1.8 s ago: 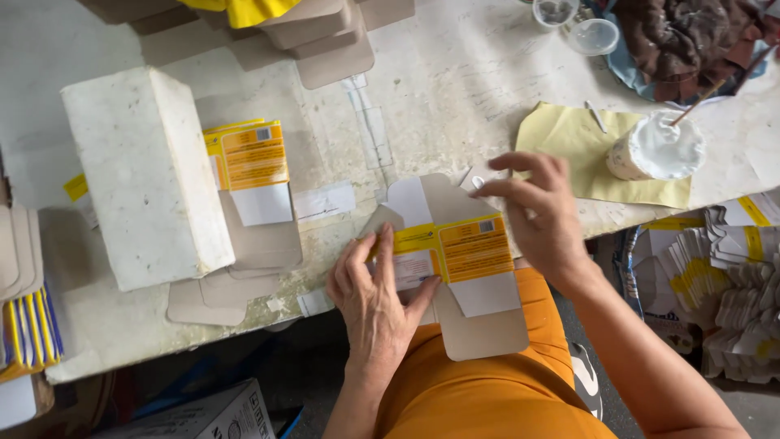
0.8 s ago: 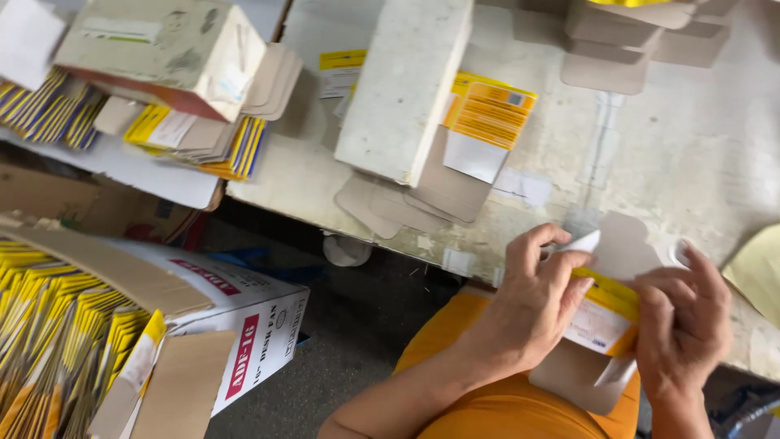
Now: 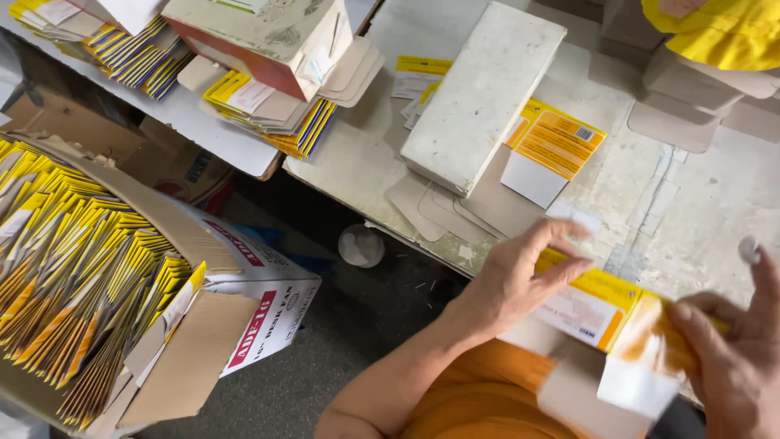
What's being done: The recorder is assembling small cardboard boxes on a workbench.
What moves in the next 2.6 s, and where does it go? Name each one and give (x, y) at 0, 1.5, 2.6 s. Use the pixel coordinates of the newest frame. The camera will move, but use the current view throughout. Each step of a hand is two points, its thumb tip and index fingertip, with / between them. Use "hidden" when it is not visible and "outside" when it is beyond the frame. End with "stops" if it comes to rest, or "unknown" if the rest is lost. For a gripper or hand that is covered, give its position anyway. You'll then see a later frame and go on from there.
left hand: (587, 270)/(581, 235) (757, 364)/outside (741, 356)/(756, 348)
right hand: (685, 306)/(753, 250) outside outside

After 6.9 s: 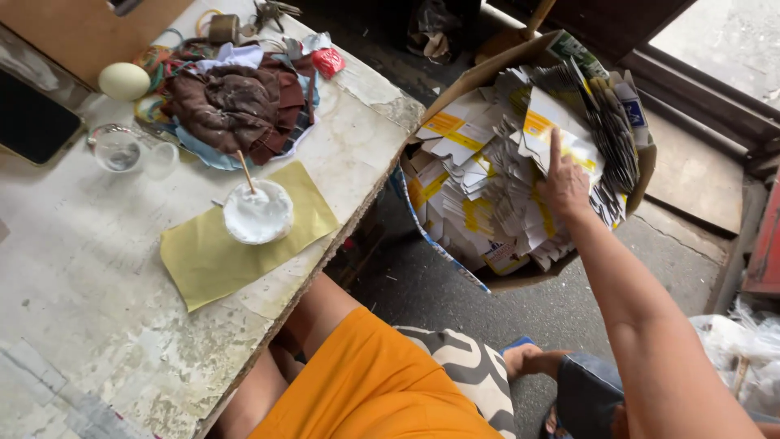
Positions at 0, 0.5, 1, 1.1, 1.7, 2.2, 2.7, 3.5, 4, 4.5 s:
stack of flat carton blanks: (606, 128) (591, 136) (577, 143) (576, 142) (562, 165) (676, 184) (612, 258) outside outside (102, 383)
yellow and white carton: hidden hidden hidden hidden hidden hidden hidden hidden outside (119, 322)
loose flat yellow and white carton blank: (555, 137) (543, 129) (484, 158) (458, 160) (468, 156) (468, 156) hidden hidden hidden hidden
right hand: (543, 186)/(561, 128) (552, 165)/(549, 118) (614, 140)/(648, 74) (637, 137)/(688, 75) (602, 163)/(658, 93) (748, 226)/(754, 223) (717, 297)/outside unknown

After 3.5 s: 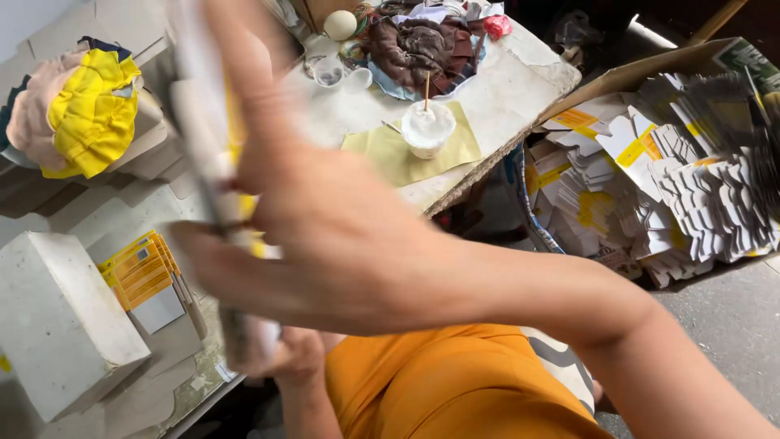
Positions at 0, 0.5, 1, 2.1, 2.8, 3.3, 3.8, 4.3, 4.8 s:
stack of flat carton blanks: (225, 183) (133, 262) (264, 213) hidden (268, 195) stops
yellow and white carton: hidden (160, 218) (273, 189) hidden (290, 175) (290, 175) (318, 235) (337, 255) (343, 255)
left hand: (281, 273)/(232, 266) (114, 312)/(78, 297) (253, 249)/(157, 252) (408, 225)/(380, 200) (418, 162)/(391, 134) (238, 237)/(196, 220) (233, 244)/(215, 223) (245, 269)/(244, 246) (283, 253)/(235, 230)
right hand: (198, 241)/(249, 6) (165, 290)/(59, 235) (345, 218)/(332, 188) (514, 128)/(527, 111) unknown

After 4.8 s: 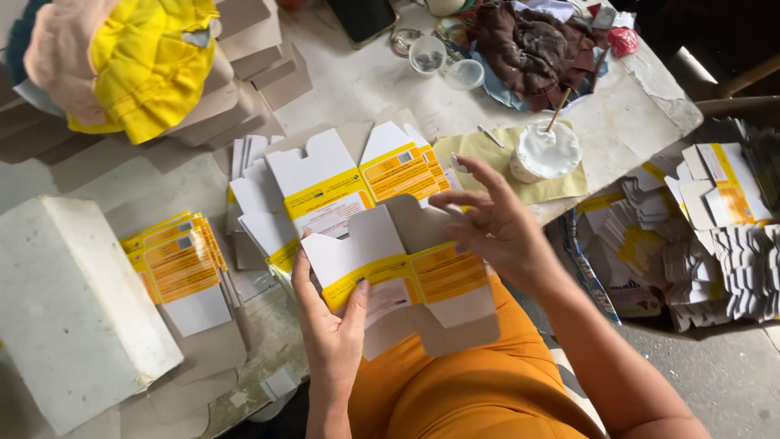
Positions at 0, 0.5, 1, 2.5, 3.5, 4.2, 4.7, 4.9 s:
white rectangular block: (76, 311) (76, 311) (76, 311) (76, 311) (69, 291) (66, 298) stops
yellow and white carton: (402, 278) (407, 285) (410, 287) (409, 302) (215, 253) (173, 271) stops
yellow and white carton: (360, 183) (360, 183) (360, 183) (360, 183) (360, 183) (367, 181) (366, 244) (350, 254)
left hand: (364, 284)/(311, 243) (391, 299)/(338, 259) (403, 303)/(342, 269) (351, 321)/(355, 312) (143, 316)/(23, 309) (248, 294)/(197, 278) (330, 285)/(291, 213) (315, 274)/(303, 237)
right hand: (452, 235)/(461, 161) (576, 164)/(545, 149) (464, 214)/(438, 214) (442, 220)/(479, 167) (224, 208)/(184, 138) (393, 228)/(392, 133) (424, 283)/(409, 137) (403, 286)/(401, 155)

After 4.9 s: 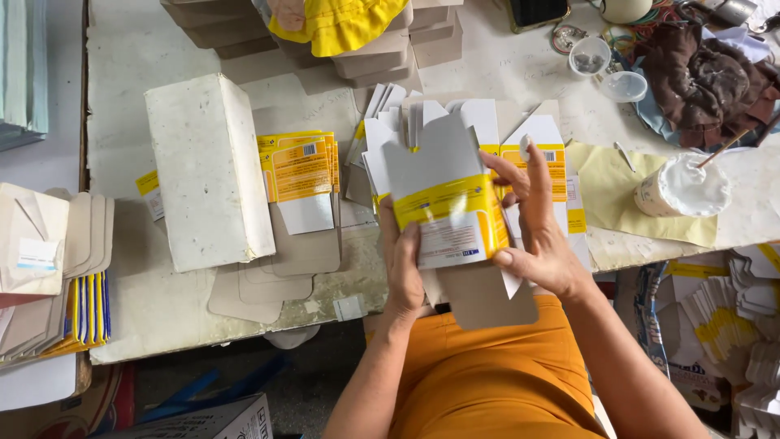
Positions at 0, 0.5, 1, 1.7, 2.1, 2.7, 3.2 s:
yellow and white carton: (453, 219) (470, 245) (492, 231) (489, 245) (488, 245) (478, 265) (477, 302)
left hand: (414, 227)/(411, 192) (416, 251)/(411, 203) (445, 228)/(421, 176) (478, 261)/(440, 209) (477, 262)/(433, 232) (442, 265)/(440, 232) (427, 267)/(430, 265)
right hand: (502, 263)/(539, 144) (492, 246)/(541, 164) (516, 220)/(578, 147) (580, 190)/(540, 189) (491, 229)/(458, 222) (509, 241)/(522, 198) (522, 230)/(577, 172)

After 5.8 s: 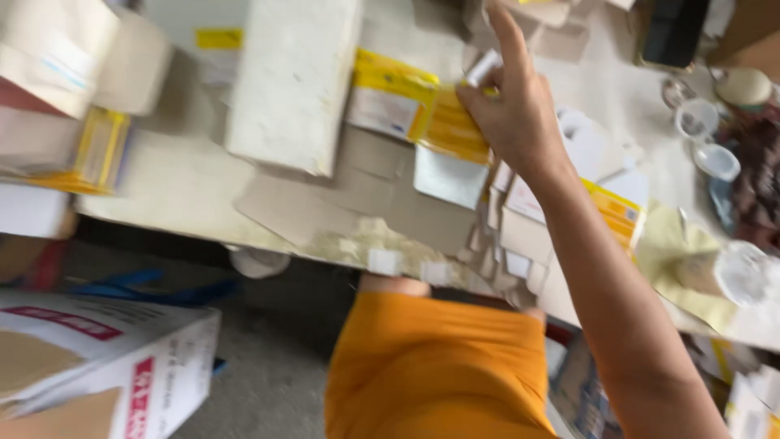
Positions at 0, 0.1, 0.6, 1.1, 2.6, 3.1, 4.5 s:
white rectangular block: (296, 76) (296, 76) (296, 47) (293, 73) (289, 64) stops
yellow and white carton: (420, 122) (426, 135) (417, 131) (369, 91) stops
yellow and white carton: (591, 207) (591, 207) (591, 207) (591, 207) (538, 270) (527, 277) (539, 287)
right hand: (463, 94)/(496, 9) (462, 103)/(492, 20) (450, 103)/(473, 24) (451, 134)/(494, 37) (596, 278)/(692, 230) (771, 337)/(740, 299) (581, 269)/(665, 235)

